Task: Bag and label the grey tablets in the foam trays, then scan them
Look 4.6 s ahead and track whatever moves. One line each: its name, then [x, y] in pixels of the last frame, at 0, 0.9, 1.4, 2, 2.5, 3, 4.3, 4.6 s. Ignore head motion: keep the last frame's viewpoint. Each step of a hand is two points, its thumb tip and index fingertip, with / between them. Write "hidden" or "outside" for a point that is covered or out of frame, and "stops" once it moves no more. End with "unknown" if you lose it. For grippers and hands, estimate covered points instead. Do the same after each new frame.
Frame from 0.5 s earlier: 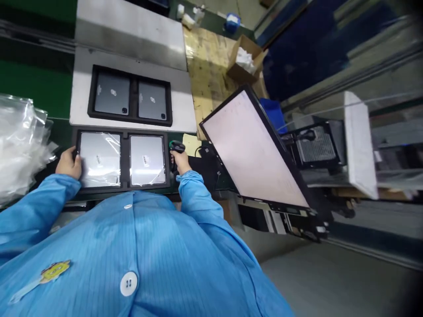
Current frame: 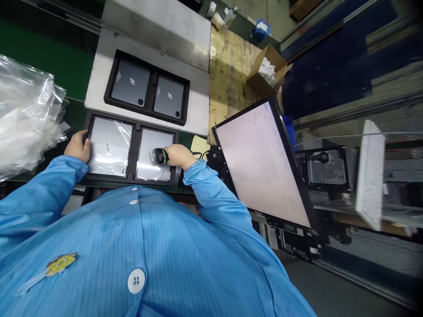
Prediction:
black barcode scanner: [162, 157] [185, 164] stops
clear plastic bag: [110, 151] [110, 151] [110, 151] [110, 151] [109, 148] [102, 153] hidden [3, 110]
right hand: [166, 161]/[166, 157] [201, 171]/[208, 175] [202, 169]/[206, 175] [182, 175]/[187, 173] [166, 182]/[169, 178] [114, 154]/[115, 155] [114, 149]/[112, 150] [114, 150]/[113, 150]

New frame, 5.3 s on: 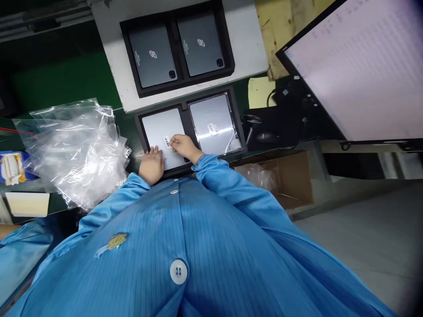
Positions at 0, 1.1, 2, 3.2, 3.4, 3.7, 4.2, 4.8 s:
clear plastic bag: [215, 128] [215, 128] [215, 128] [215, 128] [215, 128] [216, 123] [224, 130] [176, 136]
small white barcode label: [168, 141] [167, 142] [202, 133] hidden hidden hidden hidden hidden
left hand: [162, 158]/[160, 150] [145, 134]/[155, 137] [186, 146]/[187, 143] [186, 141]/[186, 132] [218, 144]/[216, 133] [236, 146]/[234, 131] [217, 134]/[211, 134] [153, 131]/[154, 133]
right hand: [169, 144]/[171, 146] [165, 145]/[168, 148] [200, 132]/[201, 138] [229, 141]/[227, 143] [253, 142]/[250, 145] [260, 141]/[255, 143] [239, 135]/[237, 138] [213, 132]/[213, 134]

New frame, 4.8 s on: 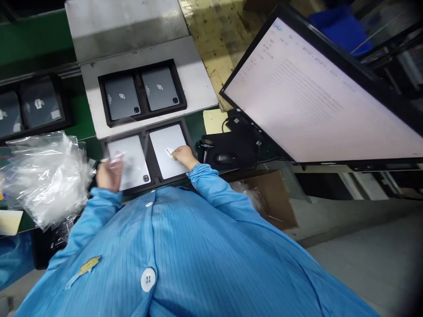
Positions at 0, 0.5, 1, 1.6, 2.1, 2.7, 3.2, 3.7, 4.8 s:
black foam tray: [149, 157] [149, 157] [149, 157] [149, 157] [149, 157] [149, 157] [149, 157] [149, 157] [154, 131]
grey tablet: [129, 162] [129, 162] [129, 162] [129, 162] [129, 162] [129, 162] [129, 162] [129, 162] [131, 136]
grey tablet: [171, 151] [171, 151] [171, 151] [171, 151] [171, 151] [156, 145] [168, 146] [170, 151] [178, 123]
clear plastic bag: [114, 162] [84, 167] [53, 172] [94, 173] stops
small white barcode label: [170, 152] [170, 152] [171, 151] [200, 151] [210, 153] [176, 154] hidden hidden hidden
right hand: [173, 155]/[173, 158] [174, 154]/[173, 155] [175, 155]/[174, 155] [200, 152]/[202, 157] [211, 157]/[212, 160] [179, 154]/[180, 152] [198, 164]/[200, 158] [193, 167]/[194, 156] [206, 127]/[206, 118]

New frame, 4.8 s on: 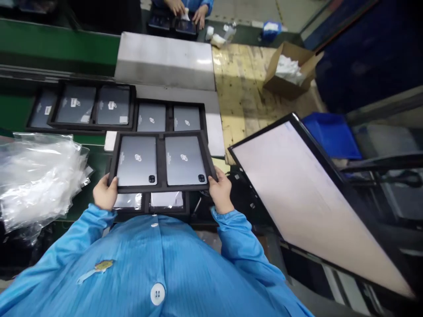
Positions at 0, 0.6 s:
black foam tray: [161, 161] [176, 125]
grey tablet: [137, 160] [157, 123]
grey tablet: [185, 160] [194, 126]
left hand: [116, 178]/[113, 173] [140, 139]/[135, 134]
right hand: [209, 176]/[212, 166] [211, 141]/[214, 134]

